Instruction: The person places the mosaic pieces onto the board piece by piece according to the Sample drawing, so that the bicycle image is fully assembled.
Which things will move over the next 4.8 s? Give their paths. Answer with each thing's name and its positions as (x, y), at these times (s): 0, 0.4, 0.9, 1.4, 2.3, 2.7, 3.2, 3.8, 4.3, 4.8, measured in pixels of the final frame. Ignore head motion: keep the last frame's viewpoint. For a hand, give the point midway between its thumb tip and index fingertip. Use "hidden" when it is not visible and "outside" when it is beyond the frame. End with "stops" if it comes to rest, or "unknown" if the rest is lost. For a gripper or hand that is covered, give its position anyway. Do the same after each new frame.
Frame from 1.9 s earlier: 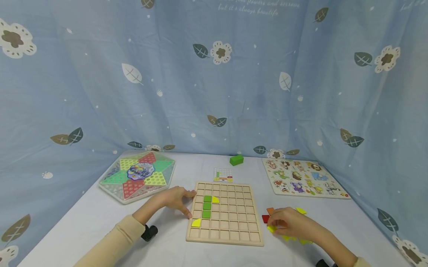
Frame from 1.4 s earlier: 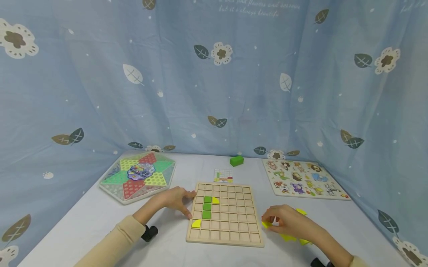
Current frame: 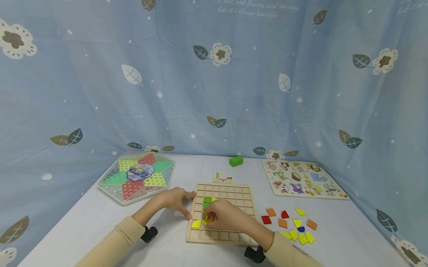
yellow quarter-circle piece: (300, 212) (300, 212) (300, 212) (300, 212) (300, 212) (299, 211) (298, 211) (291, 208) (265, 209) (244, 213)
right hand: (202, 226) (202, 227) (202, 227) (226, 222) (286, 216) (297, 214) (298, 215) (289, 213) (264, 213) (242, 218)

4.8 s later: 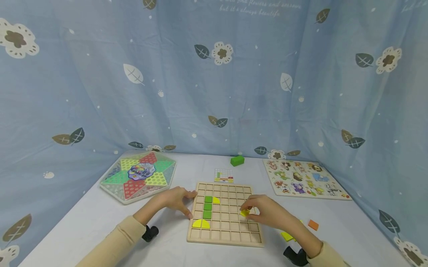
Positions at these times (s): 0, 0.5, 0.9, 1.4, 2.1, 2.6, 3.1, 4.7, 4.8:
yellow quarter-circle piece: (245, 213) (224, 218) (207, 225) (198, 232) stops
right hand: (243, 218) (221, 223) (204, 231) (194, 237) (192, 237) (197, 235) (234, 234) (285, 242) (285, 242)

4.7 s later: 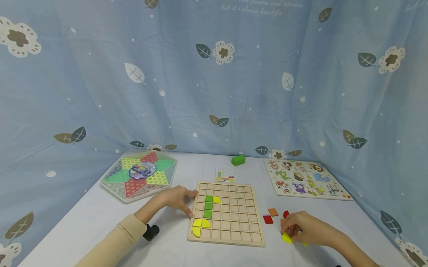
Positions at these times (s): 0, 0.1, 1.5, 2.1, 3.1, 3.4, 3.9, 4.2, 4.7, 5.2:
yellow quarter-circle piece: (287, 238) (287, 238) (251, 232) (224, 228) (205, 232) stops
right hand: (286, 242) (286, 242) (249, 235) (221, 232) (203, 236) (203, 237) (213, 231) (242, 221) (268, 213) (272, 214)

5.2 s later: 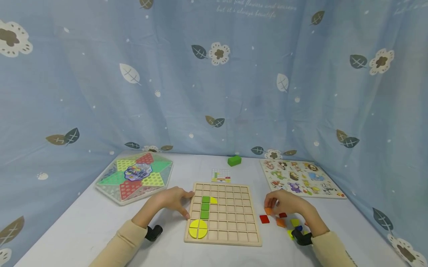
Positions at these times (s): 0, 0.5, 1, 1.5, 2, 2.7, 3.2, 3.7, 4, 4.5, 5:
orange square piece: (269, 211) (265, 208) (243, 206) (223, 217) (213, 224) stops
right hand: (269, 213) (265, 210) (240, 210) (221, 220) (211, 228) (209, 228) (212, 224) (233, 212) (252, 213) (276, 226) (279, 228)

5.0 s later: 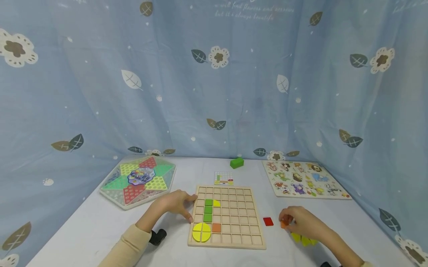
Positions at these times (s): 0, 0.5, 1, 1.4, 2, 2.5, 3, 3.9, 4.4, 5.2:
orange square piece: (284, 224) (271, 218) (247, 210) (232, 207) (226, 221) (226, 227) stops
right hand: (283, 230) (267, 221) (243, 214) (229, 211) (222, 224) (222, 229) (222, 228) (265, 217) (300, 225) (312, 229)

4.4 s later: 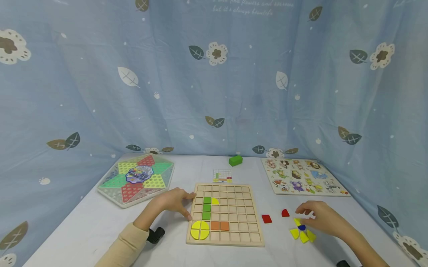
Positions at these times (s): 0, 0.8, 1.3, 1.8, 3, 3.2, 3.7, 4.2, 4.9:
orange square piece: hidden (312, 222) (307, 220) (281, 214) (236, 223) (235, 225) stops
right hand: (298, 222) (311, 226) (304, 226) (279, 218) (232, 227) (230, 228) (230, 230) (232, 230) (243, 215)

